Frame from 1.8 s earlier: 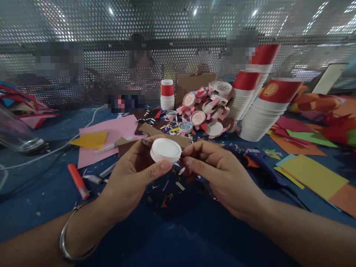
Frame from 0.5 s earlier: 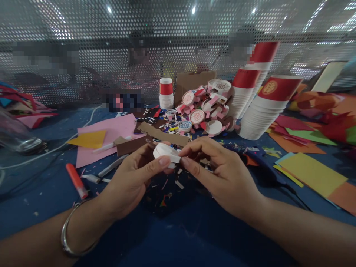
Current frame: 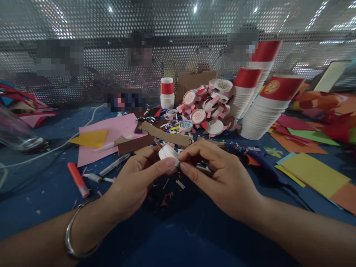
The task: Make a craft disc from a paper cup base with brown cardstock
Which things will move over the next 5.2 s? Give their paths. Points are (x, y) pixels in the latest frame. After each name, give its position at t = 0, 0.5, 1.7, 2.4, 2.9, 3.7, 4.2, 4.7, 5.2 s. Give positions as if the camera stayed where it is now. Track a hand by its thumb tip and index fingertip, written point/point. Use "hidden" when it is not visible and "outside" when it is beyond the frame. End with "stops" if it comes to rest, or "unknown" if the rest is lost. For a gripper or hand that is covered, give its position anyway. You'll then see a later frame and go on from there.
white paper cup base with brown strip: (169, 156) (171, 157) (170, 157) (172, 165) (174, 163) (158, 150) (160, 152) (161, 155) (170, 159)
left hand: (178, 157)/(178, 153) (176, 156)/(181, 155) (179, 160)/(181, 155) (179, 179)/(180, 145) (181, 172)/(184, 143) (159, 147)/(163, 142) (163, 147)/(165, 142) (168, 155)/(166, 144) (173, 164)/(171, 152)
right hand: (184, 163)/(180, 164) (185, 167)/(181, 168) (180, 167)/(178, 173) (187, 159)/(183, 159) (186, 159)/(183, 159) (177, 161)/(178, 166) (178, 166)/(183, 175) (180, 163)/(181, 167) (178, 163)/(181, 164)

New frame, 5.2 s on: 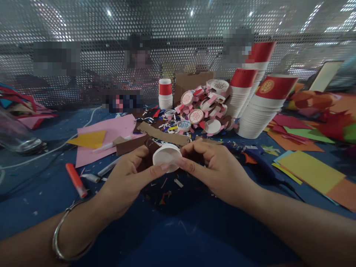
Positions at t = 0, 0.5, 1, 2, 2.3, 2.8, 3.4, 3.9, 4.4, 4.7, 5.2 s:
white paper cup base with brown strip: (167, 158) (170, 153) (169, 151) (165, 163) (167, 166) (167, 166) (165, 164) (170, 159) (171, 163) (172, 163) (176, 180)
left hand: (170, 163)/(169, 151) (171, 160)/(171, 153) (171, 156)/(170, 152) (171, 157)/(160, 169) (174, 160)/(165, 169) (174, 161)/(167, 171) (172, 163)/(156, 176) (172, 165)/(160, 168) (173, 167)/(169, 162) (174, 167)/(169, 164) (180, 178)/(176, 175)
right hand: (175, 162)/(178, 163) (175, 157)/(179, 160) (177, 150)/(186, 166) (174, 171)/(175, 175) (175, 173)/(178, 178) (177, 174)/(178, 179) (174, 173)/(174, 180) (181, 157)/(181, 153) (177, 163)/(178, 163) (177, 165)/(178, 164) (179, 157)/(178, 166)

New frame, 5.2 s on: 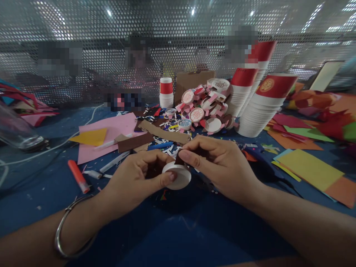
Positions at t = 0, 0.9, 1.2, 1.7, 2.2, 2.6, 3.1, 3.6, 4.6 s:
white paper cup base with brown strip: (177, 175) (175, 170) (174, 164) (159, 147) (159, 147) (159, 148) (166, 155) (162, 153) (165, 154)
left hand: (181, 173)/(177, 170) (177, 167)/(177, 163) (174, 162)/(172, 158) (161, 146)/(157, 142) (161, 146)/(152, 147) (161, 145)/(152, 150) (163, 152)/(154, 154) (158, 149)/(155, 149) (165, 155)/(167, 155)
right hand: (180, 153)/(179, 161) (180, 148)/(180, 159) (182, 144)/(181, 154) (174, 159)/(176, 168) (173, 161)/(177, 171) (175, 163)/(177, 171) (177, 166)/(176, 170) (177, 166)/(177, 169) (184, 152)/(179, 151)

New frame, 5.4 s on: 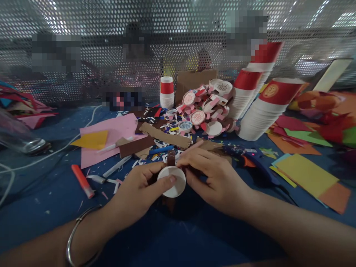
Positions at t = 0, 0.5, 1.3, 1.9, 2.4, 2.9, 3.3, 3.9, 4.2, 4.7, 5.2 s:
white paper cup base with brown strip: (171, 181) (180, 187) (159, 164) (142, 154) (155, 159) (161, 167) (176, 198) stops
pink pen: (194, 147) (194, 147) (194, 147) (183, 155) (181, 149) (186, 144) (184, 145) (174, 161) (180, 163) (186, 170) (188, 170)
left hand: (180, 177)/(178, 186) (188, 184)/(186, 187) (167, 160)/(167, 156) (147, 146)/(147, 145) (161, 155)/(157, 144) (165, 163)/(156, 153) (176, 178)/(164, 170) (169, 171)/(164, 172) (174, 177)/(171, 177) (178, 186)/(169, 194) (179, 181)/(163, 209)
right hand: (188, 170)/(177, 170) (184, 161)/(183, 167) (191, 152)/(192, 156) (195, 161)/(193, 162) (189, 155)/(182, 154) (188, 151)/(186, 149) (190, 157)/(186, 155) (180, 178)/(177, 170) (182, 180)/(185, 169) (179, 175)/(187, 180) (181, 165)/(187, 182)

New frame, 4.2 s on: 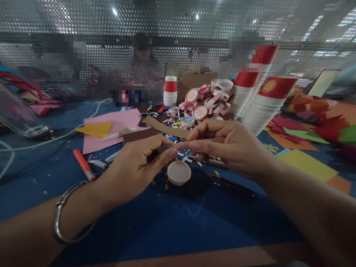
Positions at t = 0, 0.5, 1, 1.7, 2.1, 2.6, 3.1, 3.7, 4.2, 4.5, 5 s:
white paper cup base with brown strip: (179, 172) (179, 172) (179, 172) (179, 172) (179, 172) (179, 172) (179, 172) (179, 172) (179, 172) (175, 165) (174, 165)
pink pen: (184, 145) (189, 150) (191, 148) (196, 149) (188, 152) (200, 145) (210, 138) (201, 156) (201, 153) (199, 155) (195, 157)
left hand: (179, 151)/(175, 156) (182, 158)/(173, 171) (184, 150)/(168, 179) (189, 151)/(166, 183) (183, 157)/(170, 173) (182, 159)/(173, 193) unknown
right hand: (188, 148)/(190, 143) (186, 140)/(192, 151) (188, 133)/(192, 152) (193, 128)/(195, 149) (187, 143)/(193, 157) (184, 170)/(199, 181) (201, 138)/(209, 154) (190, 159)/(182, 159) (195, 156)/(190, 155) (192, 157)/(190, 158) (187, 160)/(184, 160)

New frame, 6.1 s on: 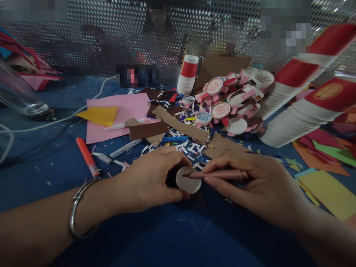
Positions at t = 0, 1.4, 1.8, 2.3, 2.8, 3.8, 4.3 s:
pink pen: (217, 175) (227, 174) (224, 170) (217, 173) (215, 177) (224, 184) (218, 177)
right hand: (208, 177)/(204, 175) (219, 173)/(217, 179) (215, 169)/(214, 172) (208, 172)/(205, 176) (206, 175)/(201, 177) (215, 181)/(213, 187) (210, 176)/(205, 178)

